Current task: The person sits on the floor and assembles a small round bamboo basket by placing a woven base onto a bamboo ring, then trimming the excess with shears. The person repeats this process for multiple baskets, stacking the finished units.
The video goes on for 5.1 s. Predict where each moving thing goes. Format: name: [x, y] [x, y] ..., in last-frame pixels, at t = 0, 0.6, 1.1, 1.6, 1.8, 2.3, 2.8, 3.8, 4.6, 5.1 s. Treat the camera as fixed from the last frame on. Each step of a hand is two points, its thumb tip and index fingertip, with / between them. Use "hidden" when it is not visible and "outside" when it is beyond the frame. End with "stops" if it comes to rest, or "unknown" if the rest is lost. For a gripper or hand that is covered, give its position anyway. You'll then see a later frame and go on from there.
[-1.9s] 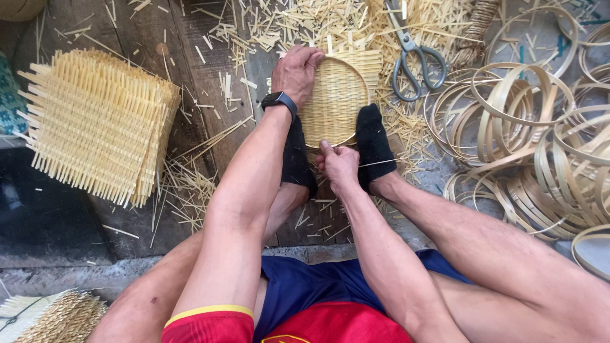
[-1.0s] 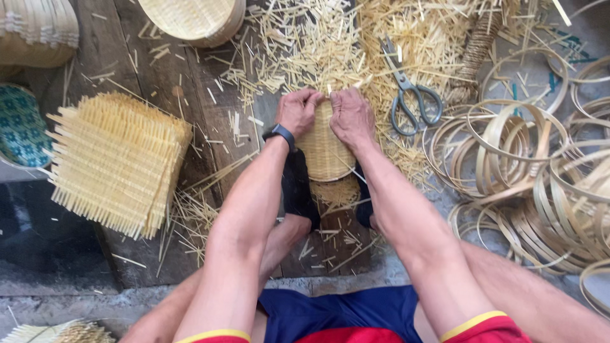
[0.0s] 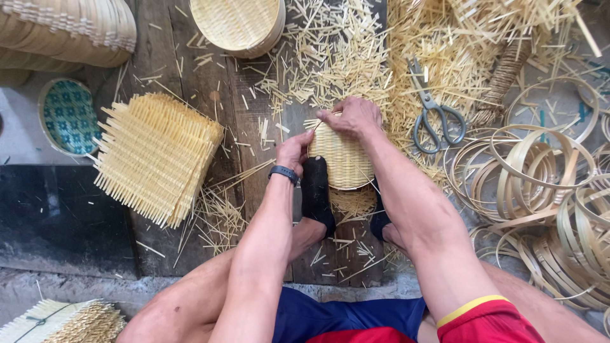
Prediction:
round woven bamboo basket: [340, 152] [359, 144] [338, 145] [337, 136] [336, 141] [343, 139] [340, 143] [340, 149] stops
round wooden mold: hidden [360, 154] [338, 144] [337, 136] [336, 141] [344, 140] [340, 144] [340, 149] stops
gray metal shears: [430, 107] [430, 107] [415, 112] [454, 127] [468, 65] [393, 135] [392, 130] stops
pile of bamboo scraps: [453, 52] [453, 52] [453, 52] [453, 52] [480, 21] [478, 51] stops
left hand: [310, 132]/[311, 131] [349, 137]/[349, 116] [332, 161]/[309, 139] [360, 162]/[334, 122] [356, 161]/[332, 124] [361, 163]/[340, 125] [348, 175]/[347, 132] [342, 180]/[347, 133] [350, 175]/[344, 133] [356, 172]/[341, 130]
right hand: [317, 115]/[334, 113] [501, 164]/[506, 158] [418, 145]/[427, 129] [444, 142]/[448, 135] [460, 80]/[478, 86] [393, 150]/[418, 137] [409, 135]/[420, 130] [403, 139]/[419, 130] [403, 139]/[417, 130] [400, 146]/[417, 130]

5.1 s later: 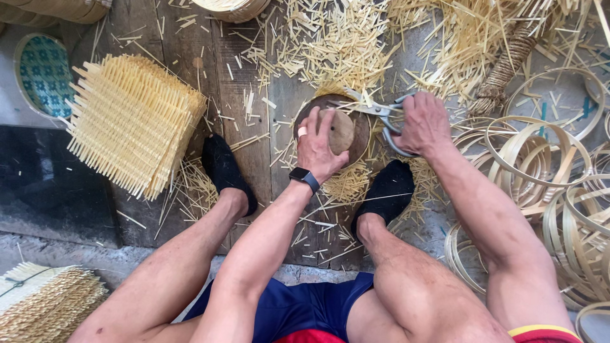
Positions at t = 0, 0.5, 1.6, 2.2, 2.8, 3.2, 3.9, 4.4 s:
round woven bamboo basket: [332, 131] [333, 136] [337, 132] [348, 140] [344, 142] [346, 139] [342, 126] [321, 126]
round wooden mold: [332, 131] [333, 136] [339, 132] [348, 142] [345, 143] [347, 137] [339, 148] [330, 153]
gray metal shears: [383, 111] [387, 115] [409, 99] [427, 92] stops
left hand: [346, 156]/[332, 110] [345, 156]/[334, 111] [350, 156]/[348, 105] [342, 111]/[338, 101] [313, 133]/[308, 126] [307, 130]/[305, 125] [336, 148]/[336, 125] [333, 143]/[339, 132]
right hand: [398, 130]/[418, 114] [397, 126]/[416, 115] [417, 117]/[435, 114] [376, 127]/[379, 126] [375, 147]/[375, 146] [380, 145]/[376, 141] [399, 138]/[406, 129] [347, 149]/[361, 136]

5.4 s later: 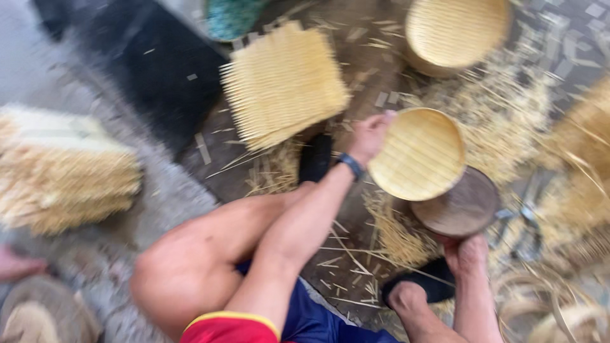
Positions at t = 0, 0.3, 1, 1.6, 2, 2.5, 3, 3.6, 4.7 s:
round woven bamboo basket: [417, 153] [447, 171] [478, 201] [476, 210] [475, 201] outside outside outside outside
round wooden mold: [457, 202] [483, 208] [482, 170] [482, 170] [482, 170] [482, 170] [482, 170] [482, 170] hidden
square woven bamboo mat: [283, 86] [283, 86] [283, 86] [283, 86] [283, 86] [283, 86] [283, 86] [285, 60] [442, 177]
left hand: [391, 113]/[392, 117] [412, 127]/[412, 132] [429, 156]/[424, 152] [418, 168]/[413, 154] [397, 224]/[419, 220] [419, 44]/[434, 42] [418, 46]/[427, 41] [297, 106]/[284, 55] [405, 199]/[427, 198]
right hand: [473, 216]/[465, 205] [468, 231]/[457, 230] [489, 212]/[481, 205] [483, 217]/[477, 211] [482, 229]/[471, 225] [424, 249]/[430, 249] [423, 249]/[429, 249] [493, 222]/[481, 212] [478, 213]/[476, 203]

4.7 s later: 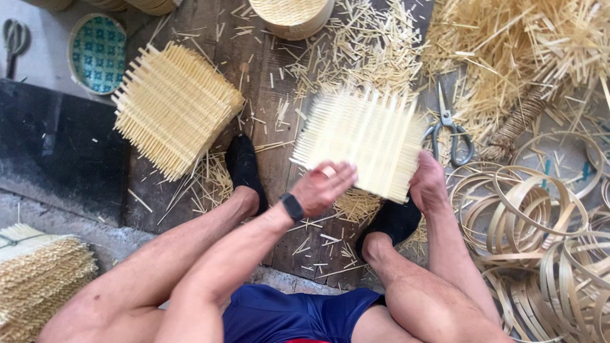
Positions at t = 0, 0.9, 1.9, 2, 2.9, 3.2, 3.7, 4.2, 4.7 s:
square woven bamboo mat: [360, 143] [362, 140] [384, 131] stops
thin bamboo ring: hidden hidden [425, 169] [428, 171] [411, 219] [415, 215] [394, 132] [389, 154] [383, 161]
left hand: [336, 178]/[353, 169] [330, 136]/[314, 121] [396, 89]/[399, 94] [386, 101]/[393, 108] [397, 87]/[390, 145] [380, 95]/[378, 140] [328, 75]/[344, 88] [349, 98]/[338, 120] [358, 100]/[349, 120]
right hand: [407, 161]/[403, 152] [459, 162]/[481, 151] [482, 145]/[503, 101] [449, 119]/[460, 105] [392, 155]/[407, 153] [382, 144]/[394, 140] [500, 102]/[459, 116] [454, 108]/[462, 152] [451, 117]/[442, 148]

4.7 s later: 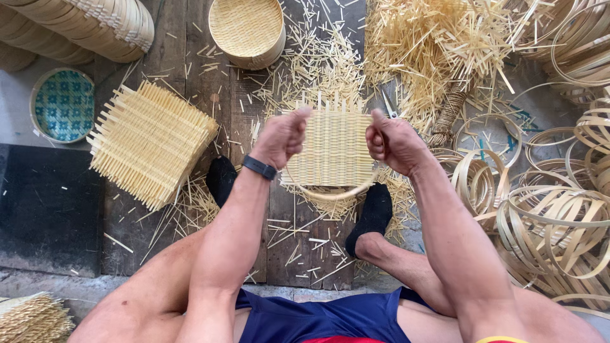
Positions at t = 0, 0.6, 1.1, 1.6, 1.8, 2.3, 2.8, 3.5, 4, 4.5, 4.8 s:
square woven bamboo mat: [329, 146] [329, 146] [329, 146] [329, 146] [329, 146] [329, 146] [332, 132] [332, 129] [331, 142] [326, 146] [335, 147]
thin bamboo ring: [334, 156] [327, 143] [328, 143] [328, 142] [327, 146] [325, 143] [328, 143] [327, 141] [328, 152] [324, 154] [332, 152]
left hand: [306, 111]/[301, 127] [293, 136]/[290, 131] [295, 140]/[292, 135] [294, 140]/[290, 136] [293, 143]/[289, 139] [294, 141]/[287, 136] [321, 107]/[320, 107] [319, 109]/[320, 110] [322, 114]/[315, 111] [300, 135]/[300, 134] [320, 129]/[311, 115]
right hand: [374, 114]/[374, 138] [363, 140]/[365, 135] [362, 142]/[364, 137] [362, 139]/[364, 134] [360, 141]/[364, 137] [355, 138]/[359, 137] [321, 175]/[320, 185] [346, 136]/[346, 149] [349, 115]/[350, 128] [311, 117]/[320, 122] [371, 95]/[374, 96]

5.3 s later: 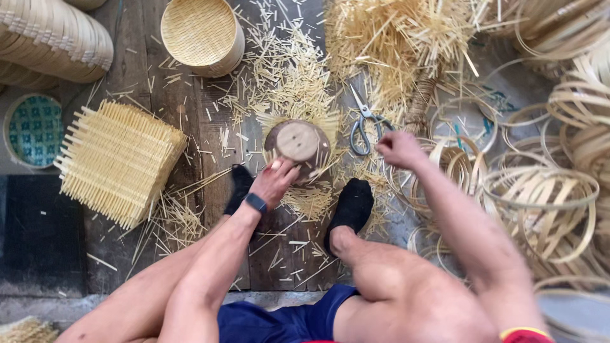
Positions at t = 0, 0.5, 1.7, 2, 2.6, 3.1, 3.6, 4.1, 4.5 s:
gray metal shears: [366, 115] [356, 116] [341, 124] [336, 126] [338, 121] [336, 119] [337, 123] [341, 120] [343, 127]
square woven bamboo mat: [300, 138] [299, 145] [297, 156] [296, 159] [299, 155] [300, 156] [298, 154] [298, 152] [303, 158]
left hand: [284, 177]/[294, 171] [310, 162]/[289, 129] [305, 177]/[305, 136] [309, 181]/[305, 140] [301, 180]/[302, 135] [315, 181]/[310, 139] [314, 182]/[310, 143] [310, 180]/[300, 137] [310, 184]/[306, 141]
right hand: [376, 147]/[382, 145] [358, 157]/[365, 150] [359, 153]/[371, 148] [358, 154]/[366, 148] [355, 154]/[370, 145] [354, 157]/[367, 144] [355, 154]/[369, 147] [356, 150]/[370, 145] [361, 154]/[374, 151]

